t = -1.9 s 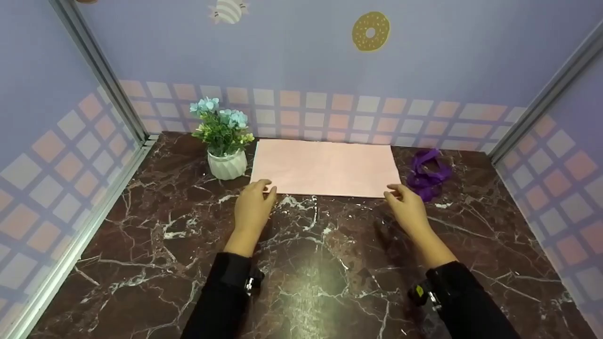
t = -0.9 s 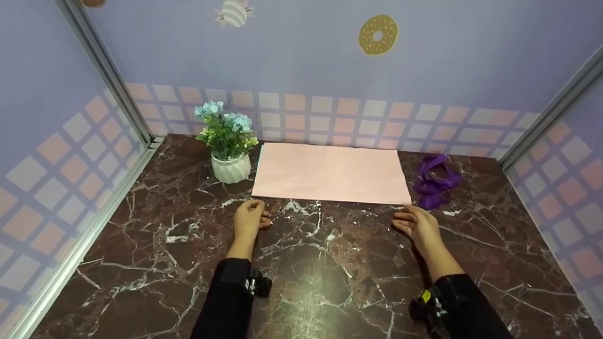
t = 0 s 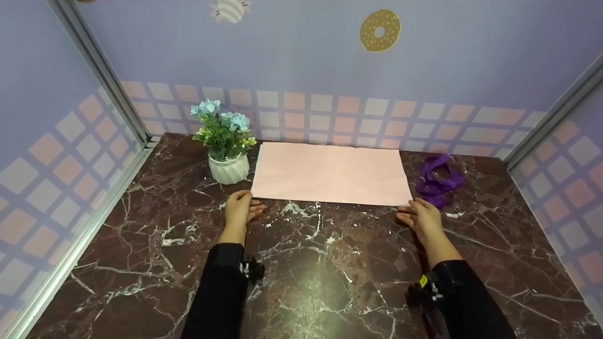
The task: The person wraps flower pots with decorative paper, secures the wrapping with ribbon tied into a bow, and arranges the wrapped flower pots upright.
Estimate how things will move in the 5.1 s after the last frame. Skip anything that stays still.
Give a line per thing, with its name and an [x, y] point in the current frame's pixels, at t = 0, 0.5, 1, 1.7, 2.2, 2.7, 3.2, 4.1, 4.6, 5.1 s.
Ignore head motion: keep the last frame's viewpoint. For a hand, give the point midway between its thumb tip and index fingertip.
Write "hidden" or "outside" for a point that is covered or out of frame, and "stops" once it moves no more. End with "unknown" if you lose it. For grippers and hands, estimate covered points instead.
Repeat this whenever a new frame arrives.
pink and blue wrapping paper: [332, 173] [332, 173] [331, 176] [333, 173] [334, 171] [334, 172] [335, 171] [339, 166] [349, 178] [338, 199]
left hand: [247, 188] [247, 187] [248, 190] [247, 190] [248, 188] [249, 188] [249, 189] [250, 191] [250, 193] [255, 198]

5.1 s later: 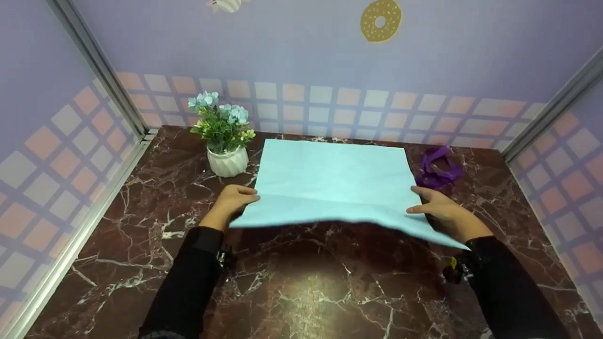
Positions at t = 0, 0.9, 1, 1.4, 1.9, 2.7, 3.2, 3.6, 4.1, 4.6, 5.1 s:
pink and blue wrapping paper: [337, 191] [336, 207] [335, 207] [334, 205] [329, 202] stops
left hand: [254, 190] [271, 205] [272, 209] [270, 208] [265, 204] [262, 202] unknown
right hand: [406, 196] [397, 207] [396, 207] [392, 207] [386, 203] [384, 201] stops

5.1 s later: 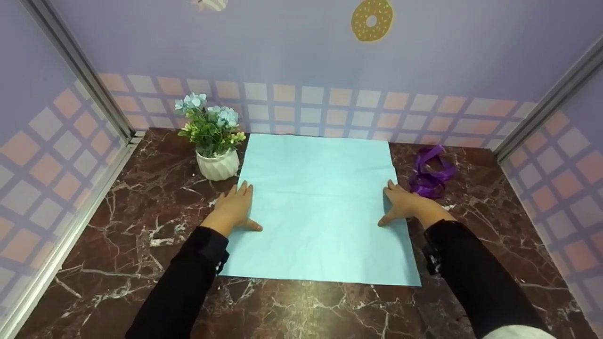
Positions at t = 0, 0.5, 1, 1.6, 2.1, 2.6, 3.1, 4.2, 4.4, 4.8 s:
white pot with blue flowers: [214, 146] [214, 146] [214, 146] [214, 145] [213, 145] [213, 144] [214, 144] [213, 143] [218, 143] [229, 148]
left hand: [254, 202] [239, 187] [223, 173] [213, 163] [208, 156] [208, 151] [208, 149] [209, 147] [215, 147] [228, 151]

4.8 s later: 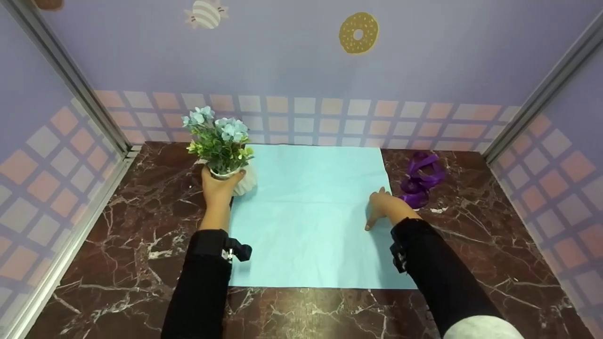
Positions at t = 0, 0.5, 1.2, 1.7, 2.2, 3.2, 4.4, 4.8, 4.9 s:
white pot with blue flowers: [225, 159] [238, 165] [243, 171] [247, 176] [248, 178] [249, 185] [244, 191] stops
left hand: [224, 162] [238, 168] [245, 177] [251, 181] [252, 184] [253, 195] [254, 199] stops
right hand: [366, 206] [367, 205] [297, 181] [276, 176] unknown

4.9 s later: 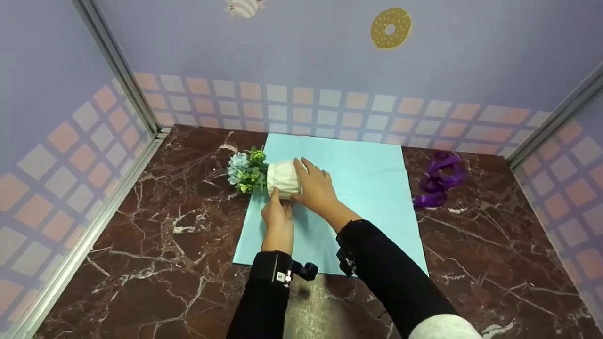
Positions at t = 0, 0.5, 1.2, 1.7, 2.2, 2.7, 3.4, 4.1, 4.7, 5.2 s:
left hand: [273, 185] [272, 188] [272, 186] [267, 184] [276, 160] [289, 152] [294, 156] unknown
right hand: [290, 174] [291, 172] [291, 171] [293, 169] [342, 167] [386, 188] [400, 200] [403, 202] [408, 204] [408, 214]

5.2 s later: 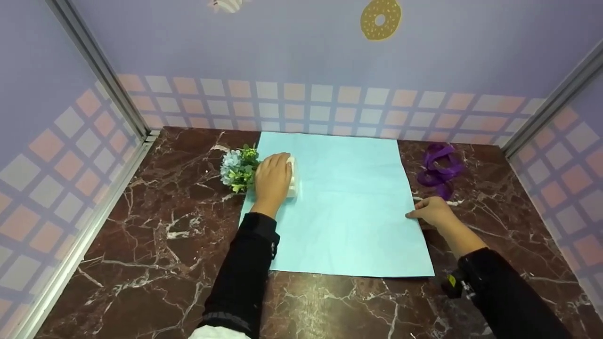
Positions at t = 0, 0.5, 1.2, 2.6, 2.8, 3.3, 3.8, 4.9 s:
pink and blue wrapping paper: [331, 199] [333, 197] [333, 198] [311, 203] [310, 202] [303, 199] [296, 202] [289, 198]
right hand: [405, 209] [410, 191] [402, 179] [346, 145] [326, 146] [290, 163] [275, 170] unknown

